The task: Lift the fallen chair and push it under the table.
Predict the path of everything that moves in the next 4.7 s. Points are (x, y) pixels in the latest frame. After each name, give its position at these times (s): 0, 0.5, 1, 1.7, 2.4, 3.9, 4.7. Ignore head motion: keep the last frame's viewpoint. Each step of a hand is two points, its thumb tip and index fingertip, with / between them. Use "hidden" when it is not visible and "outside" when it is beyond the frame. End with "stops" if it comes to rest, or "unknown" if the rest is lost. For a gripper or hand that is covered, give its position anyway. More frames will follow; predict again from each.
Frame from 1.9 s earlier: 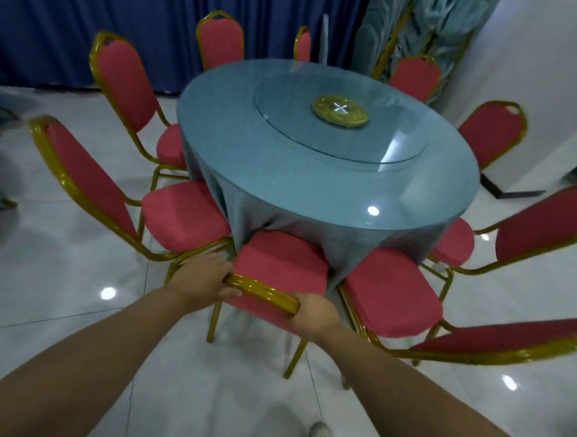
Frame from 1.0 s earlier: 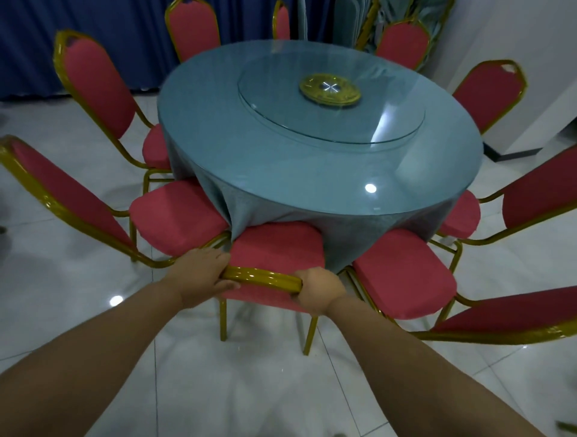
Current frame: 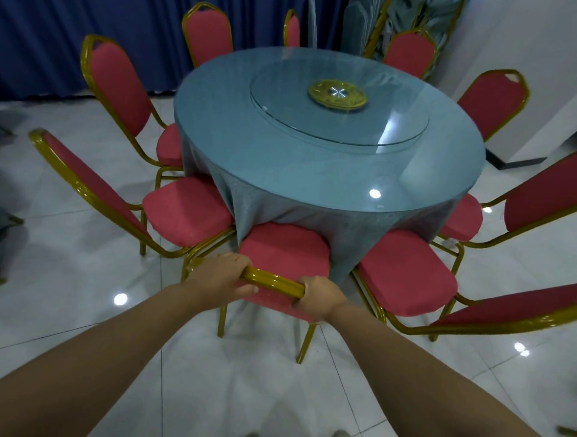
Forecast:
red banquet chair with gold frame: (433, 290) (433, 290) (436, 280) (432, 281) (436, 259) (431, 256) (443, 256)
left hand: (259, 286)/(251, 276) (393, 298)/(387, 287) (554, 339)/(540, 322) outside outside outside outside
right hand: (288, 301)/(295, 300) (435, 329)/(428, 305) outside/(576, 312) outside outside outside outside

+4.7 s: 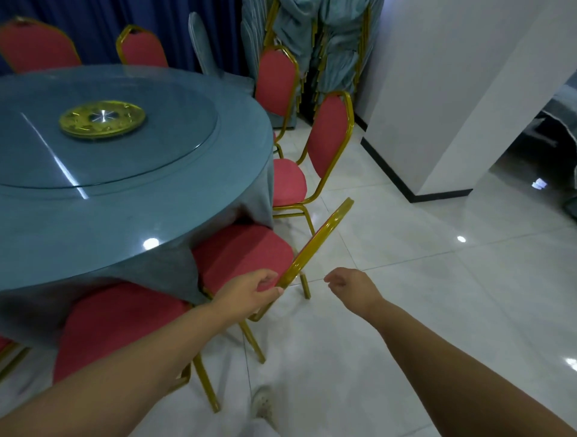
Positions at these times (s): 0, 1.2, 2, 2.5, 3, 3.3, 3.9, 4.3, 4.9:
red banquet chair with gold frame: (266, 257) (276, 246) (284, 234) stops
red banquet chair with gold frame: (317, 149) (317, 149) (317, 149) (317, 149) (317, 149) (317, 149) (325, 134) (313, 132) (311, 127)
left hand: (281, 291)/(276, 275) (340, 229)/(320, 237) (354, 205)/(341, 212) (354, 198)/(342, 204) (381, 151)/(360, 151) (387, 134)/(377, 128) (374, 119)/(364, 113) (353, 108)/(343, 105) (346, 102)/(341, 106)
right hand: (334, 284)/(325, 281) (345, 214)/(346, 206) (358, 188)/(357, 184) (358, 182)/(351, 178) (376, 169)/(362, 149) (395, 143)/(383, 126) (388, 115)/(377, 103) (367, 97)/(356, 87) (338, 96)/(333, 92)

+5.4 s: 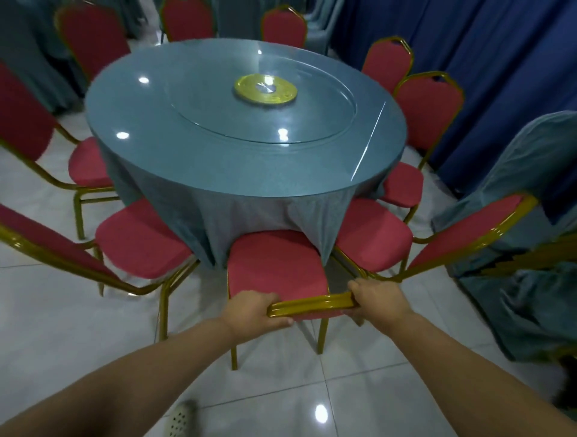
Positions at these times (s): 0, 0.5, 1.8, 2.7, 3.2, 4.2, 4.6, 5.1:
red banquet chair with gold frame: (287, 279) (295, 270) (300, 273) (292, 269) (292, 278) stops
red banquet chair with gold frame: (424, 239) (424, 239) (424, 239) (424, 239) (424, 239) (440, 224) (419, 220) (413, 222)
left hand: (295, 318)/(276, 314) (308, 299)/(288, 295) (330, 306)/(316, 307) (311, 301)/(294, 298) (390, 282)/(374, 259) (539, 235)/(516, 230) (512, 218)/(490, 218) (514, 216)/(497, 214)
right hand: (338, 307)/(350, 291) (350, 286)/(362, 273) (374, 300)/(377, 294) (362, 295)/(365, 290) (427, 286)/(416, 273) (571, 243)/(556, 235) (530, 208)/(520, 196) (521, 202)/(521, 198)

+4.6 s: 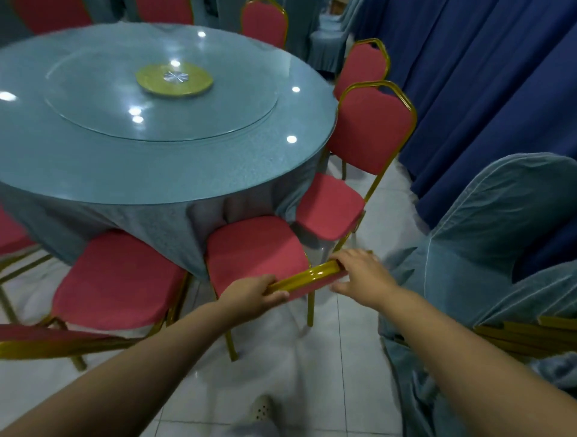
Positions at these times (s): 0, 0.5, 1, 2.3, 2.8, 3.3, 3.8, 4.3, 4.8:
red banquet chair with gold frame: (270, 261) (273, 261) (302, 261) (286, 252) (280, 249) (276, 252) (264, 261) stops
left hand: (288, 294)/(276, 286) (299, 291)/(289, 281) (368, 284)/(344, 290) (363, 271)/(331, 285) (347, 265)/(329, 267) (343, 253)/(334, 267) (356, 193)/(349, 200) (353, 170)/(349, 172) (368, 138)/(363, 140)
right hand: (328, 284)/(328, 262) (334, 272)/(343, 265) (391, 261)/(395, 255) (375, 250)/(376, 242) (372, 246)/(387, 240) (380, 251)/(377, 244) (385, 189)/(384, 189) (379, 158)/(377, 159) (382, 129)/(379, 130)

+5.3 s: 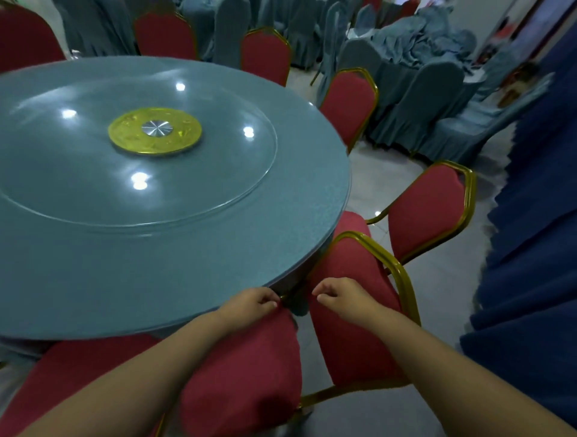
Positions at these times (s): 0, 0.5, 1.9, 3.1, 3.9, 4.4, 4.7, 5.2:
red banquet chair with gold frame: (320, 338) (320, 338) (328, 346) (376, 370) (381, 397) (361, 359) (352, 348) (349, 349)
left hand: (274, 303)/(278, 299) (328, 267)/(329, 265) (451, 323)/(420, 285) outside outside outside/(475, 431) (473, 433)/(451, 414) (470, 428)/(447, 409)
right hand: (318, 297)/(312, 295) (356, 247)/(349, 247) (403, 272)/(415, 278) (498, 390)/(505, 390) outside (498, 401)/(486, 381) (477, 379)/(472, 371) (477, 373)/(475, 371)

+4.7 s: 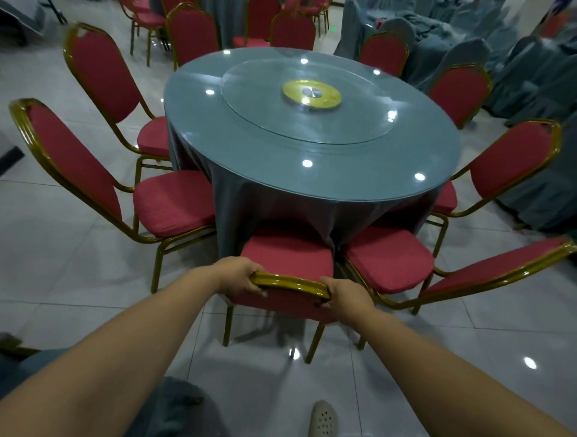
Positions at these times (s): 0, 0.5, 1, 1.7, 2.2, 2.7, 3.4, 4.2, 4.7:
red banquet chair with gold frame: (288, 274) (289, 272) (297, 279) (293, 266) (252, 266) stops
red banquet chair with gold frame: (424, 270) (424, 270) (424, 270) (424, 270) (424, 270) (422, 265) (407, 274) (409, 259) (426, 282)
left hand: (265, 296)/(270, 286) (268, 295)/(272, 284) (272, 304)/(278, 294) (267, 290)/(269, 274) (449, 272)/(440, 258) (526, 266)/(514, 255) (575, 257)/(567, 237) outside outside
right hand: (315, 302)/(318, 295) (320, 301)/(319, 296) (328, 306)/(325, 301) (299, 298)/(302, 287) (479, 292)/(471, 292) (573, 257)/(559, 251) (566, 250)/(553, 245) outside outside

